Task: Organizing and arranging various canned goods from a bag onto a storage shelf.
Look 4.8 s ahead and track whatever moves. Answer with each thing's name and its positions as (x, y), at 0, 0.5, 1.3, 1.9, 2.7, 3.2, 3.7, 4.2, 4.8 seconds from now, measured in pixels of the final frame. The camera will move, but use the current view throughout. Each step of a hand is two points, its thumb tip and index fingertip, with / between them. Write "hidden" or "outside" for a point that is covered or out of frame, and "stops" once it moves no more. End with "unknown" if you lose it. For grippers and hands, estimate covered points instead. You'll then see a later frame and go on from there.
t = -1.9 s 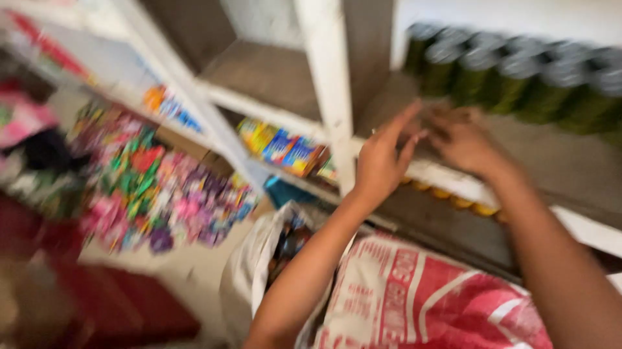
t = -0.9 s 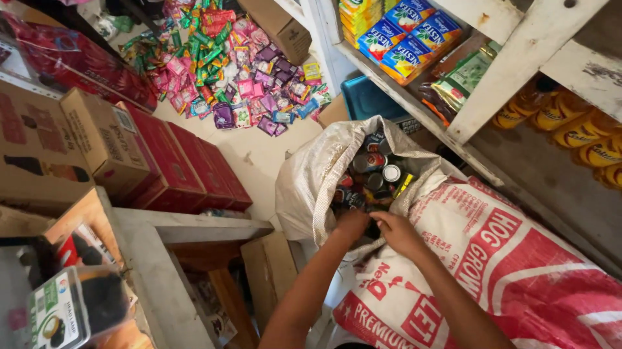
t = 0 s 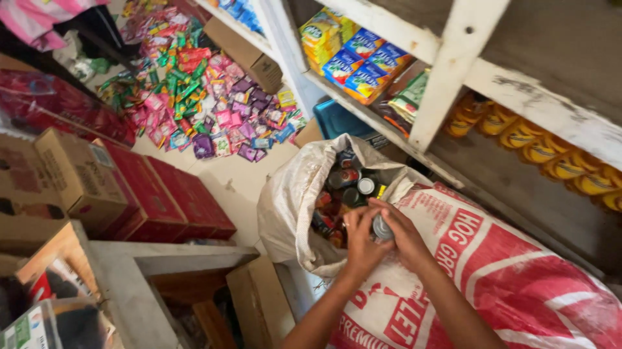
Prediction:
green pull-tab can: (382, 228) (442, 247) (505, 254) (540, 255) (533, 247) (606, 196) outside outside outside
left hand: (394, 239)/(383, 210) (442, 263)/(444, 226) (492, 272)/(499, 228) (521, 272)/(529, 225) (476, 204)/(520, 216) (540, 170)/(548, 134) (620, 55)/outside (578, 15)/outside (558, 3)/outside
right hand: (380, 211)/(368, 199) (429, 254)/(428, 210) (474, 250)/(474, 216) (504, 265)/(506, 212) (478, 278)/(503, 228) outside/(608, 182) (599, 53)/outside (569, 58)/(597, 6) (560, 47)/(578, 2)

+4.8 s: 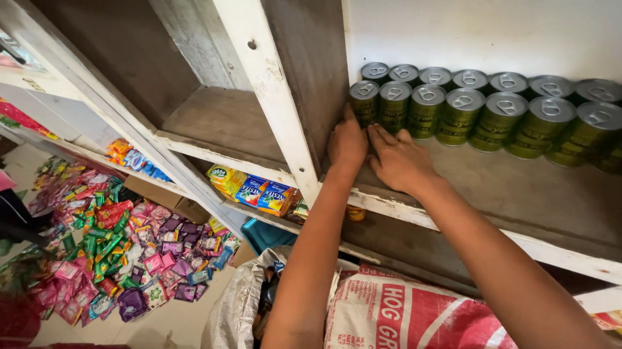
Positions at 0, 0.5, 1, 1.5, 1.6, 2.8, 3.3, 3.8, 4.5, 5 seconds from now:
green pull-tab can: (364, 103) (363, 100) (364, 97) hidden hidden hidden hidden (377, 110) stops
green pull-tab can: hidden hidden hidden hidden hidden hidden (318, 322) (338, 342) (372, 346) (374, 347)
left hand: (361, 134)/(344, 107) (364, 138)/(347, 114) (362, 137)/(351, 114) (300, 291)/(299, 269) (300, 337)/(297, 320) (306, 292)/(298, 274) (323, 330)/(304, 303) outside/(325, 321) (337, 313)/(369, 316) (346, 317)/(379, 317)
right hand: (373, 159)/(372, 131) (371, 156)/(370, 132) (372, 153)/(371, 129) (377, 185)/(397, 204) (362, 266)/(378, 269) (315, 329)/(308, 311) (315, 337)/(314, 303) outside/(328, 313) outside/(359, 342) outside/(370, 333)

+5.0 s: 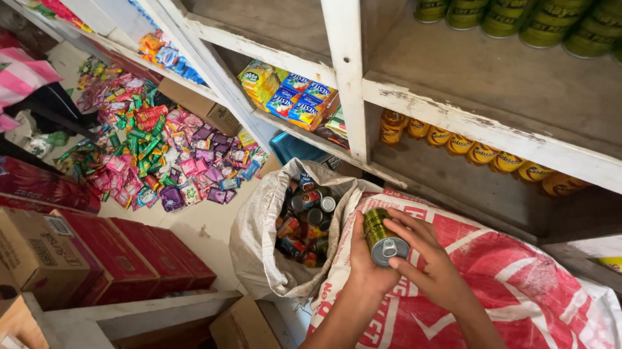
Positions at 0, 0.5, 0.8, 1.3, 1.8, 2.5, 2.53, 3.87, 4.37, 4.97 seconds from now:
green pull-tab can: (384, 238) (424, 227) (461, 226) outside outside outside outside hidden hidden hidden
left hand: (361, 214)/(392, 217) (405, 230)/(400, 204) (450, 255)/(429, 211) (611, 170)/(598, 95) outside outside outside (309, 242)/(308, 227) (313, 258)/(313, 258) (320, 246)/(318, 236)
right hand: (391, 264)/(383, 224) (474, 224)/(440, 200) (460, 244)/(474, 191) (610, 169)/outside (586, 172)/outside (601, 161)/outside (606, 160)/outside (449, 205)/(455, 211) (321, 245)/(315, 231) (324, 236)/(322, 224)

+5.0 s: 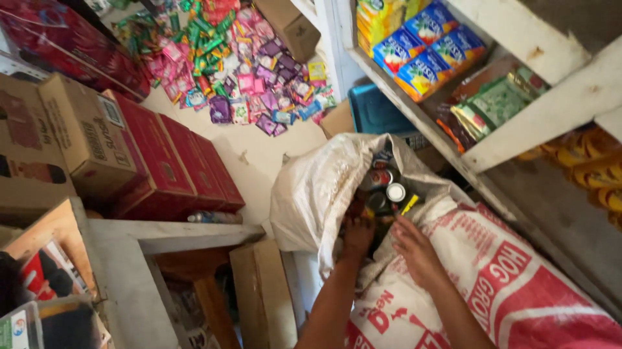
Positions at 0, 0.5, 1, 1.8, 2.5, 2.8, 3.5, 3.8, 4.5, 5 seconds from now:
green pull-tab can: hidden hidden (386, 240) (483, 306) outside outside outside outside outside outside
left hand: (370, 228)/(372, 216) (362, 220)/(363, 206) (368, 246)/(375, 220) (446, 256)/(471, 259) outside outside outside outside outside outside
right hand: (400, 233)/(398, 217) (398, 234)/(393, 219) (406, 241)/(398, 223) (520, 310)/(496, 262) outside/(599, 292) (615, 327)/(579, 298) outside outside outside outside

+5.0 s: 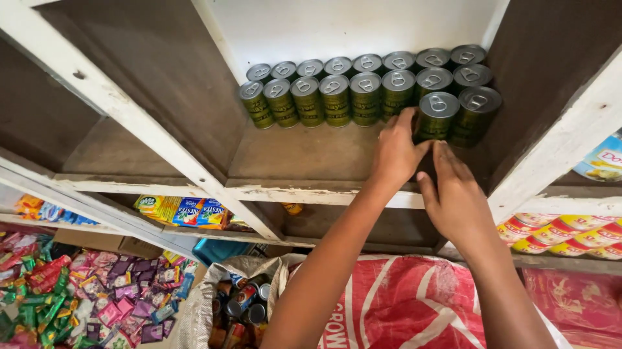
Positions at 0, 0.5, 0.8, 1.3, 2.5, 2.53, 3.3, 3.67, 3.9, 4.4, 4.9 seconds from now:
green pull-tab can: (274, 289) (274, 289) (274, 289) (274, 289) (274, 289) (274, 289) (277, 290) (264, 310) (264, 332) (279, 345) outside
left hand: (430, 144)/(415, 113) (431, 142)/(415, 113) (427, 139)/(412, 106) (281, 330)/(262, 314) (289, 295)/(283, 285) (287, 295)/(281, 284) (289, 295)/(279, 284) (273, 319)/(271, 310) (294, 344)/(275, 317) (312, 343)/(290, 319) outside/(304, 320)
right hand: (420, 174)/(436, 144) (419, 174)/(441, 143) (432, 176)/(441, 144) (414, 226)/(409, 211) (295, 340)/(291, 339) (295, 340)/(291, 339) (291, 343)/(284, 339) (272, 323)/(272, 297) (279, 322)/(270, 308) (296, 317)/(279, 309) (302, 336)/(286, 330)

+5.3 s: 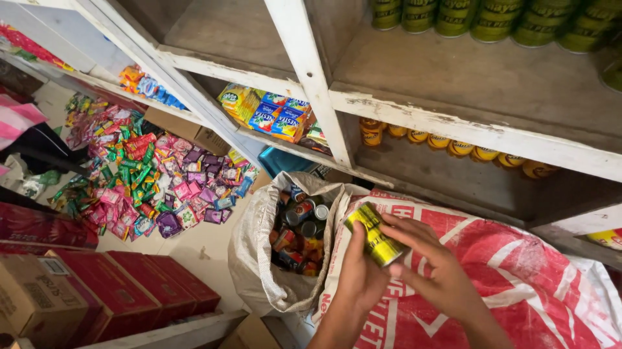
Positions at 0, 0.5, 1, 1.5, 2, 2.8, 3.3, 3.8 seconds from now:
green pull-tab can: (375, 235) (409, 240) (466, 208) (579, 43) (589, 32) (612, 34) hidden hidden
left hand: (358, 224)/(376, 208) (380, 221)/(420, 220) (439, 197)/(466, 180) (609, 57)/outside (573, 68)/(564, 15) (587, 72)/(577, 14) (383, 209)/(384, 198) (264, 230)/(270, 232)
right hand: (391, 271)/(382, 228) (424, 253)/(404, 225) (494, 242)/(477, 189) (604, 100)/(609, 70) (574, 101)/(589, 70) (567, 114)/(603, 79) (471, 158)/(458, 147) (301, 261)/(293, 251)

